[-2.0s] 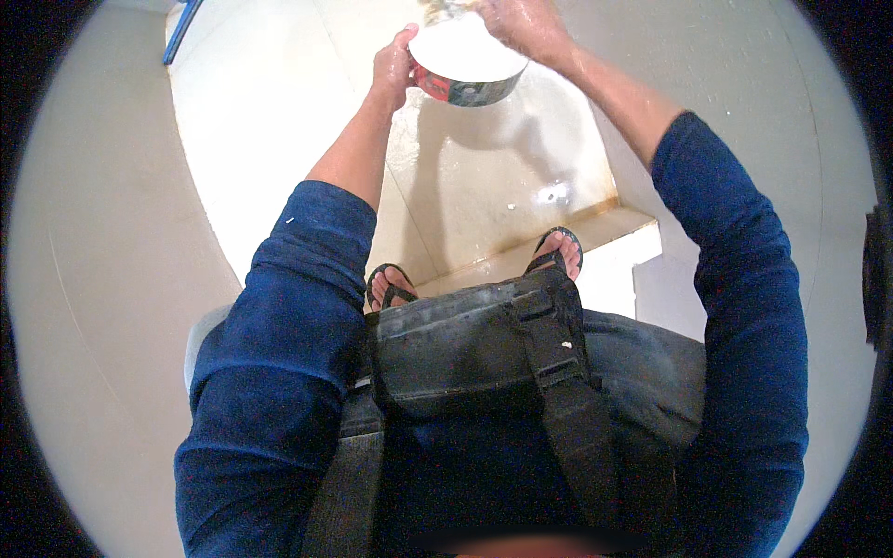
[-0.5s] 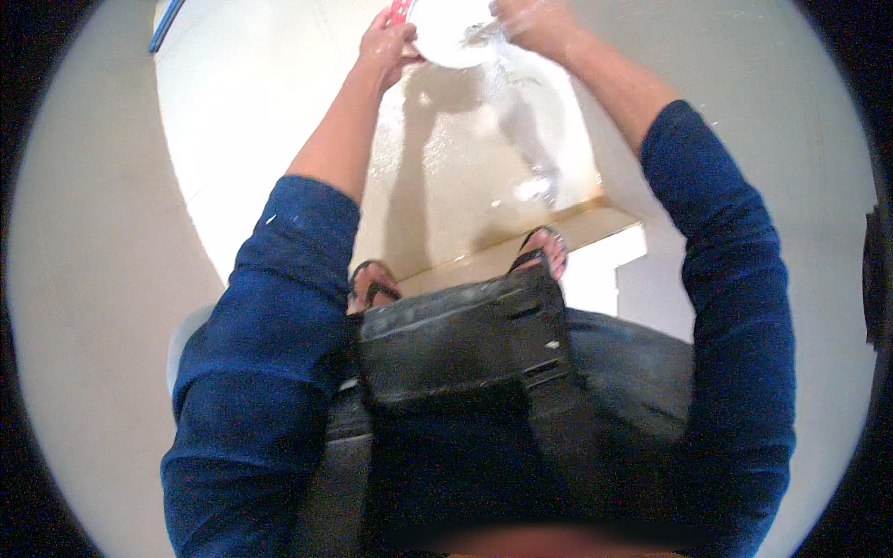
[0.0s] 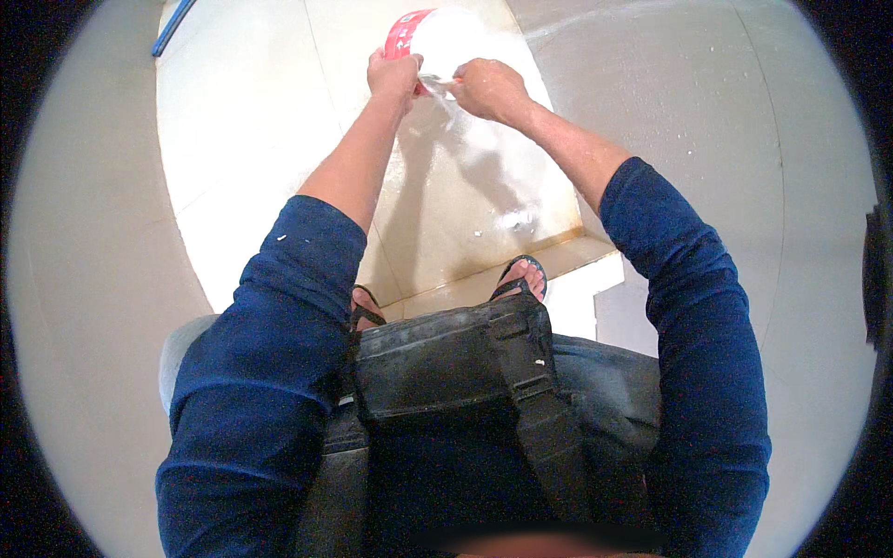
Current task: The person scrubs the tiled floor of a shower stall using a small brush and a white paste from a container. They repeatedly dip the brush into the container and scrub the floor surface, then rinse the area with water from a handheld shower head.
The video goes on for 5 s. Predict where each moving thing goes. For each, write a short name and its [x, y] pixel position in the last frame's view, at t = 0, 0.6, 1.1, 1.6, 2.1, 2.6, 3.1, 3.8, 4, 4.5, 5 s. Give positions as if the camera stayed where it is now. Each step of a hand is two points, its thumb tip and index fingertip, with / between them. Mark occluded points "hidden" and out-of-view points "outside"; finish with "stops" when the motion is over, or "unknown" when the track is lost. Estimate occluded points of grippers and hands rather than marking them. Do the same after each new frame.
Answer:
white tub with red and green label: [435, 49] [445, 86] [449, 83] [432, 77] [428, 100] [428, 97] [411, 31] [409, 31] [432, 115] [447, 121] [429, 126]
wooden paintbrush with orange tip: [444, 82] [438, 81] [489, 101] [435, 100] [449, 93] [531, 53] [581, 76] [557, 86] [550, 105] stops
left hand: [417, 59]/[390, 48] [432, 91]/[426, 82] [427, 96]/[415, 77] [405, 92]/[408, 90] [413, 107]/[399, 107] [417, 98]/[400, 102] [419, 58]/[376, 35] [416, 48]/[391, 30] [395, 111]/[394, 120] [407, 127]/[412, 133] [393, 121]/[391, 124]
right hand: [461, 87]/[470, 83] [460, 91]/[453, 79] [497, 100]/[501, 101] [457, 109]/[448, 97] [477, 102]/[481, 99] [551, 64]/[555, 59] [599, 87]/[603, 87] [575, 99]/[578, 96] [570, 107]/[571, 103] [575, 108]/[578, 105] [576, 108]/[579, 106]

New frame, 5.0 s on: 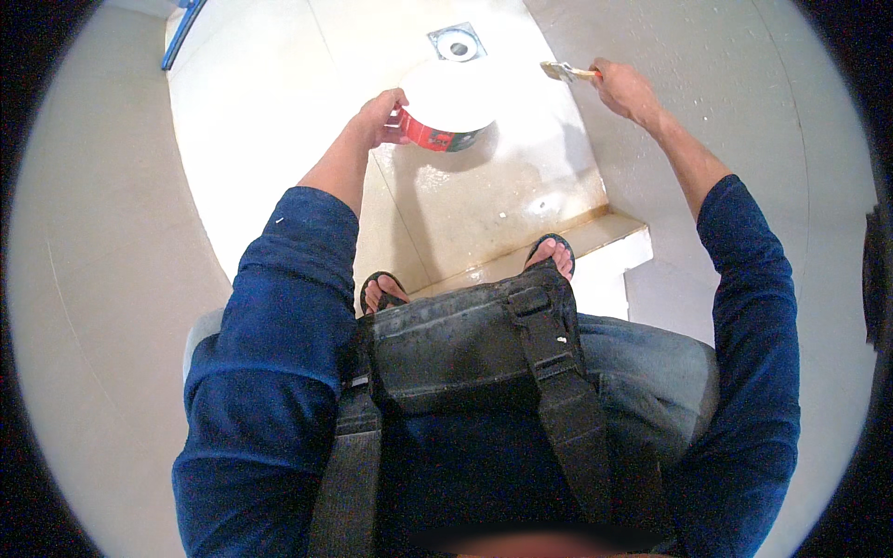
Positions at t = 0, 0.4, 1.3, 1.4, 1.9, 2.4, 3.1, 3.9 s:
white tub with red and green label: [446, 105] [451, 98] [447, 56] [474, 51] [462, 60] [462, 49] [451, 37] [457, 48]
wooden paintbrush with orange tip: [573, 73] [571, 75] [498, 62] [518, 33] [484, 32] [454, 25] [503, 37] [481, 72]
left hand: [408, 102]/[407, 106] [409, 109]/[411, 107] [430, 73]/[423, 55] [437, 77]/[432, 58] [439, 76]/[429, 52] [434, 73]/[431, 49] [431, 66]/[416, 38] [436, 74]/[409, 46]
right hand: [596, 77]/[599, 75] [595, 78]/[597, 75] [513, 64]/[520, 74] [511, 47]/[516, 53] [503, 53]/[500, 45] [470, 42]/[455, 30] [498, 33]/[497, 32] [478, 78]/[482, 81]

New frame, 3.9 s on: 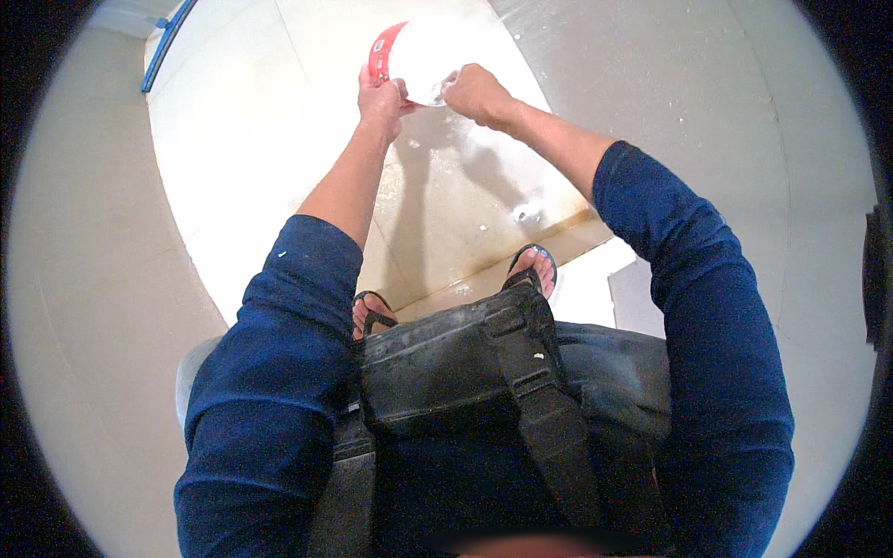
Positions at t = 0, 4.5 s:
white tub with red and green label: [423, 61] [374, 150]
wooden paintbrush with orange tip: [448, 85] [508, 125]
right hand: [445, 91]/[449, 94] [530, 134]/[512, 130]

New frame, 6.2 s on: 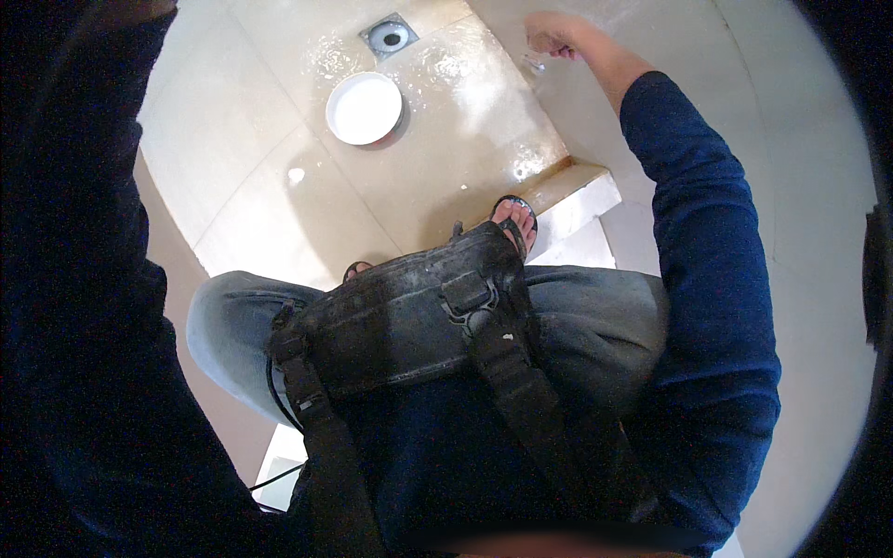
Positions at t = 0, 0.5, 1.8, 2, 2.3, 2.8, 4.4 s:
white tub with red and green label: [366, 109] [366, 109] [363, 116] [365, 117] [372, 114] [383, 108] [491, 21]
wooden paintbrush with orange tip: [537, 59] [497, 117] [435, 224] [442, 131] [519, 61] [511, 62] [614, 81]
right hand: [538, 47]/[547, 51] [514, 106]/[505, 112] [443, 215]/[440, 212] [468, 127]/[470, 127] [528, 55]/[529, 57] [523, 53]/[523, 48] [556, 47]/[560, 51]

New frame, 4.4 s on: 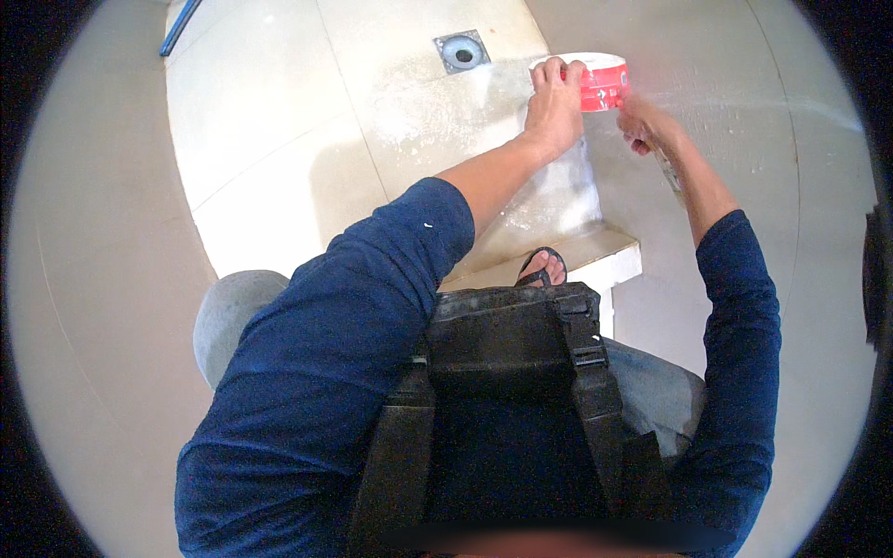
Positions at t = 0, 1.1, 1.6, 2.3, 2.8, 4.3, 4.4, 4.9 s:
white tub with red and green label: [580, 81] [533, 102] [553, 90] [594, 115] [589, 102] [578, 86] stops
wooden paintbrush with orange tip: [664, 165] [626, 136] [626, 164] [625, 191] [609, 188] [602, 174] [599, 177] [617, 172]
left hand: [572, 108]/[578, 70] [510, 105]/[490, 98] [512, 105]/[512, 101] [547, 102]/[552, 64] [601, 126]/[614, 94] [598, 67]/[604, 78] [600, 59]/[610, 74] [625, 88]/[631, 98]
right hand: [622, 118]/[623, 122] [608, 116]/[602, 115] [603, 106]/[609, 127] [627, 140]/[623, 143] [618, 135]/[610, 139] [608, 109]/[610, 111] [612, 105]/[616, 111] [618, 85]/[615, 107]

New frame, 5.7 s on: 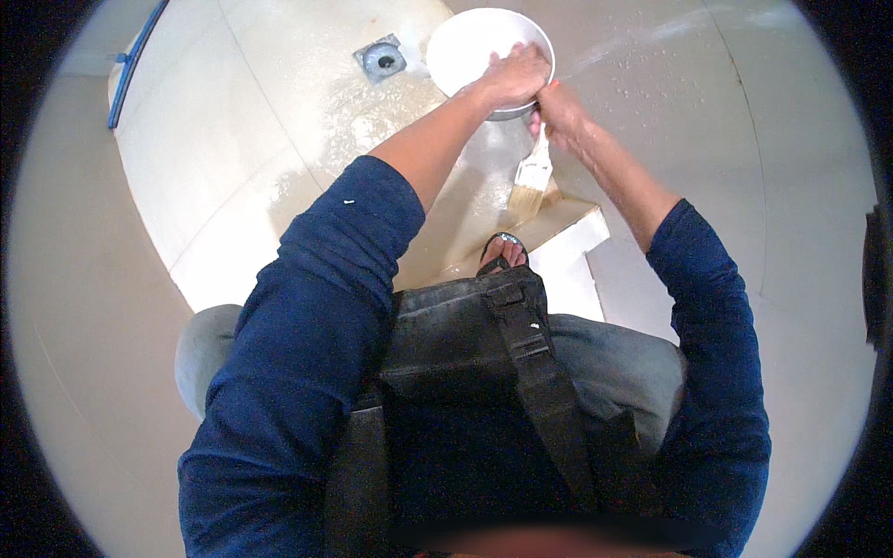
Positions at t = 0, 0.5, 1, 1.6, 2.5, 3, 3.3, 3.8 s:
white tub with red and green label: [490, 63] [514, 73] [480, 85] [521, 64] [531, 127] [528, 103] [524, 92] [525, 87]
wooden paintbrush with orange tip: [537, 159] [566, 161] [548, 163] [560, 152] [568, 170] [571, 178] [549, 173] [545, 163]
left hand: [541, 83]/[538, 75] [483, 84]/[465, 78] [494, 85]/[508, 57] [481, 116]/[481, 93] [495, 133]/[514, 155] [492, 122]/[486, 104] [479, 102]/[471, 86] [498, 119]/[487, 87]
right hand: [527, 93]/[524, 100] [553, 101]/[555, 100] [534, 96]/[531, 95] [558, 80]/[560, 80] [544, 79]/[574, 114] [564, 118]/[561, 122] [555, 121]/[551, 120] [557, 113]/[572, 98]

